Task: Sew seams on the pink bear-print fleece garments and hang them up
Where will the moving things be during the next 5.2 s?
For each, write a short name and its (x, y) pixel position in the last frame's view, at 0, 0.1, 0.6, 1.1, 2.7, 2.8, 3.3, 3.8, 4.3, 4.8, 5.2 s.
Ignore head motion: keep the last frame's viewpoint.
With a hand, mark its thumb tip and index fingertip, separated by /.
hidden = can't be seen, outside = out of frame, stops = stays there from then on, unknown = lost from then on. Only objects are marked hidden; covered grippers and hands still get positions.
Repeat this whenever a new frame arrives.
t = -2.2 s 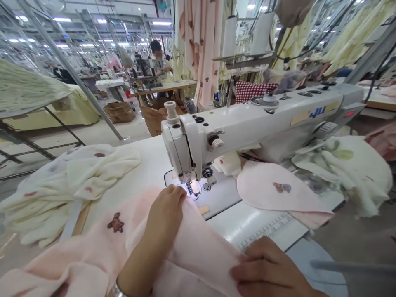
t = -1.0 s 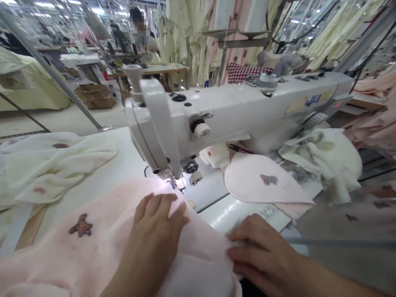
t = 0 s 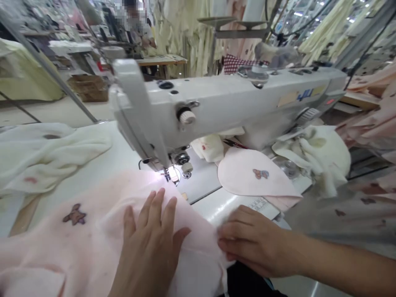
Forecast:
pink bear-print fleece garment: (108, 239) (97, 241) (91, 227) (87, 211) outside outside outside outside (86, 283) (84, 266) (98, 248)
left hand: (184, 226)/(178, 202) (178, 226)/(172, 203) (152, 179)/(154, 165) (141, 169)/(142, 162) outside unknown
right hand: (231, 255)/(221, 250) (228, 258)/(220, 254) (176, 205)/(173, 205) (168, 200)/(170, 198) (228, 272)/(232, 245) (224, 256)/(232, 238) (221, 237)/(210, 240) (179, 234)/(171, 238) (212, 275)/(201, 291) (220, 270)/(211, 274) (226, 265)/(217, 268)

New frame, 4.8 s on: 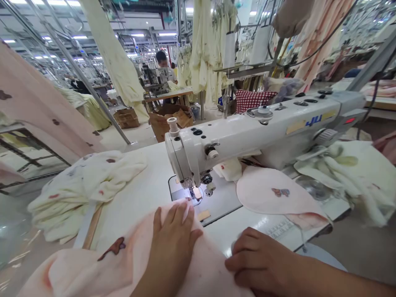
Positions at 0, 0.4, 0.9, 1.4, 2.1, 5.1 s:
pink bear-print fleece garment: (139, 260) (148, 248) (145, 239) (138, 240) (132, 219) outside
left hand: (192, 223)/(195, 208) (200, 219)/(200, 203) (202, 216)/(202, 219) (206, 241)/(210, 228) (187, 200)/(188, 200) unknown
right hand: (247, 286)/(238, 289) (252, 282)/(243, 284) (230, 250)/(223, 249) (227, 251)/(223, 250) (205, 204)/(202, 206) outside/(194, 278)

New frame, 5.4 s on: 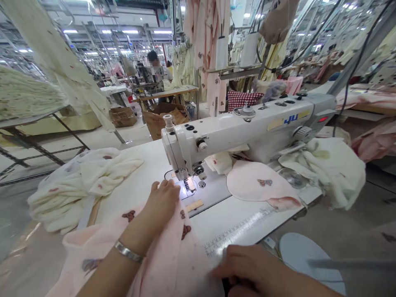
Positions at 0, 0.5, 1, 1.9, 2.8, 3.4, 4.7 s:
pink bear-print fleece garment: (152, 256) (150, 260) (152, 260) (139, 249) (140, 233) (140, 230) (140, 224)
left hand: (169, 194)/(176, 198) (173, 194)/(173, 200) (175, 194)/(177, 201) (184, 212)/(186, 205) (192, 213)/(193, 214) (189, 211)/(193, 213) (182, 205)/(192, 202)
right hand: (225, 291)/(209, 277) (208, 293)/(202, 285) (198, 222)/(196, 222) (200, 223)/(192, 218) (198, 211)/(195, 208) (199, 216)/(198, 214) (197, 207)/(196, 205)

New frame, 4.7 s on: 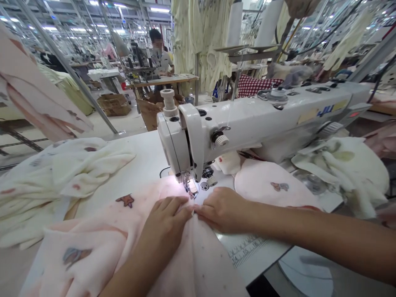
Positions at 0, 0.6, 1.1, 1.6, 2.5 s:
pink bear-print fleece garment: (127, 243) (134, 233) (123, 234) (121, 220) (112, 230)
left hand: (183, 216)/(194, 211) (180, 194)/(184, 193) (175, 198)/(181, 194) (170, 174)/(174, 173) (184, 225)/(187, 224)
right hand: (201, 218)/(200, 214) (200, 208)/(203, 204) (200, 209)/(204, 210) (203, 195)/(200, 195) (192, 226)/(198, 224)

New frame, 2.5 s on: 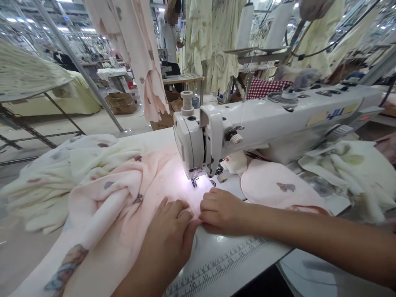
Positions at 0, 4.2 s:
left hand: (192, 218)/(195, 218) (66, 288)/(60, 248)
right hand: (200, 219)/(205, 218) outside

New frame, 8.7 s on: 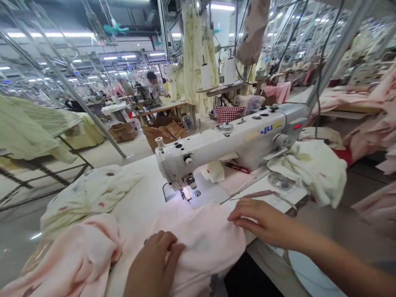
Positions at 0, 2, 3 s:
pink bear-print fleece garment: (102, 260) (132, 244) (137, 236)
pink fleece pocket piece: (207, 239) (201, 242) (199, 239)
left hand: (175, 244)/(174, 247) (184, 199)/(186, 204) (190, 210)/(187, 198)
right hand: (235, 220)/(229, 222) (231, 258)/(224, 253) (227, 247)/(218, 245)

